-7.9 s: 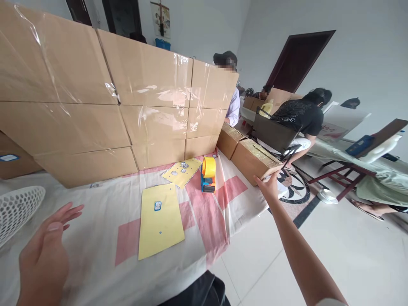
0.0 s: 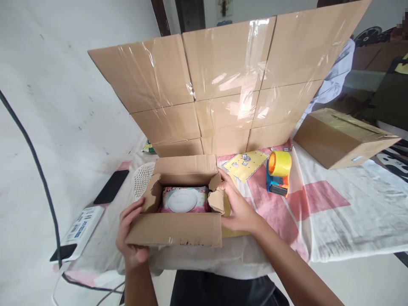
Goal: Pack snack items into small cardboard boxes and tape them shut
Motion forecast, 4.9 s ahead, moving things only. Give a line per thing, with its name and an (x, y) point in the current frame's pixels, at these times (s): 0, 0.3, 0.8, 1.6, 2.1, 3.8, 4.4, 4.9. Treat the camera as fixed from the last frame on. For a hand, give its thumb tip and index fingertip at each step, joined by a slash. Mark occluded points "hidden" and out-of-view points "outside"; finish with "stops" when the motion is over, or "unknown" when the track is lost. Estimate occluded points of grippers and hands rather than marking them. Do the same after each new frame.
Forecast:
long brown cardboard box: (182, 204) (180, 195) (182, 194) stops
left hand: (143, 246)/(143, 204) (146, 205)/(132, 198) (150, 202)/(130, 193) (197, 207)/(195, 187) (263, 218)/(268, 206) (279, 194)/(275, 206) stops
right hand: (209, 219)/(214, 196) (215, 226)/(221, 172) (212, 195)/(217, 163) (296, 162)/(299, 157) (279, 162)/(271, 163) (317, 111)/(316, 108) (310, 102)/(308, 104) (317, 93)/(315, 99)

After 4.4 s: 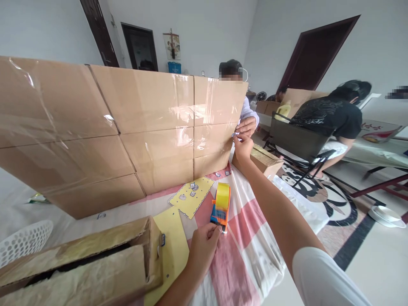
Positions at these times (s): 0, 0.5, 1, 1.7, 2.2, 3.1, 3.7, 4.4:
small white and blue sticker: (237, 135) (236, 136) (236, 133) (198, 170) (202, 173) (201, 173) (202, 169) hidden
left hand: (221, 226)/(222, 240) (221, 226)/(221, 240) (220, 225)/(218, 241) (220, 226)/(221, 240) (220, 227)/(223, 239) (220, 228)/(224, 238) (220, 228)/(226, 233) (219, 230)/(214, 214)
right hand: (234, 136)/(234, 137) (237, 131)/(237, 134) (237, 121)/(241, 128) (199, 176)/(200, 175) (202, 175)/(205, 177) (200, 173)/(203, 177) (204, 169)/(202, 169) (222, 182)/(226, 186)

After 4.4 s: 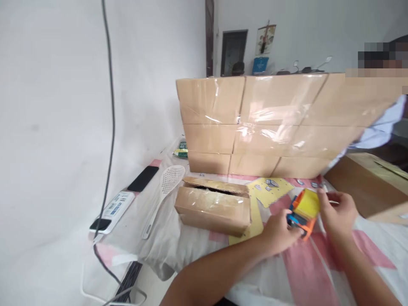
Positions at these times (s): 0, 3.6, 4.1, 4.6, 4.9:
left hand: (303, 232)/(296, 216) (151, 175)/(153, 173) (156, 173)/(152, 172) (226, 207)/(220, 190) (302, 231)/(290, 216)

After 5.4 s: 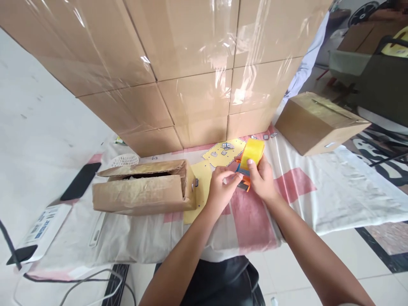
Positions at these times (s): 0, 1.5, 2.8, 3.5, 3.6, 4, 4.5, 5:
orange and blue tape dispenser with yellow roll: (249, 163) (255, 160) (252, 162) (254, 168) (259, 162) (260, 164) (256, 163) (256, 163)
strip of clear tape: hidden (243, 181) (245, 183) (244, 189) (246, 190) (242, 195) (213, 224) (174, 236)
left hand: (241, 174)/(240, 177) (244, 187)/(241, 191) (245, 187)/(244, 192) (242, 189)/(243, 192) (244, 189)/(244, 192) (244, 185)/(245, 184) (207, 218)/(201, 211) (169, 233)/(167, 213)
right hand: (248, 159)/(245, 154) (257, 155)/(255, 151) (269, 145)/(253, 149) (263, 145)/(255, 158) (279, 143)/(262, 152) (261, 151)/(256, 155) (244, 184)/(244, 185) (181, 236)/(175, 240)

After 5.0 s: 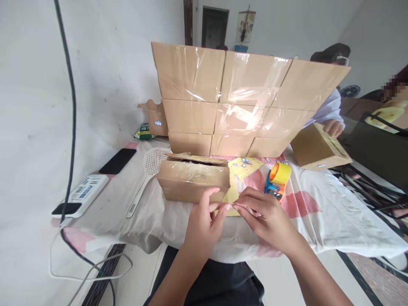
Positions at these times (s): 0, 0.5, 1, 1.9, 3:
strip of clear tape: (230, 207) (200, 159) (174, 159) (166, 165) (174, 164)
left hand: (227, 204)/(220, 192) (141, 174)/(133, 169) (163, 162)/(171, 161) (159, 168)/(164, 153) (169, 186)/(173, 177)
right hand: (238, 206)/(233, 209) (205, 153)/(210, 162) (175, 156)/(180, 161) (170, 160)/(171, 159) (177, 155)/(180, 151)

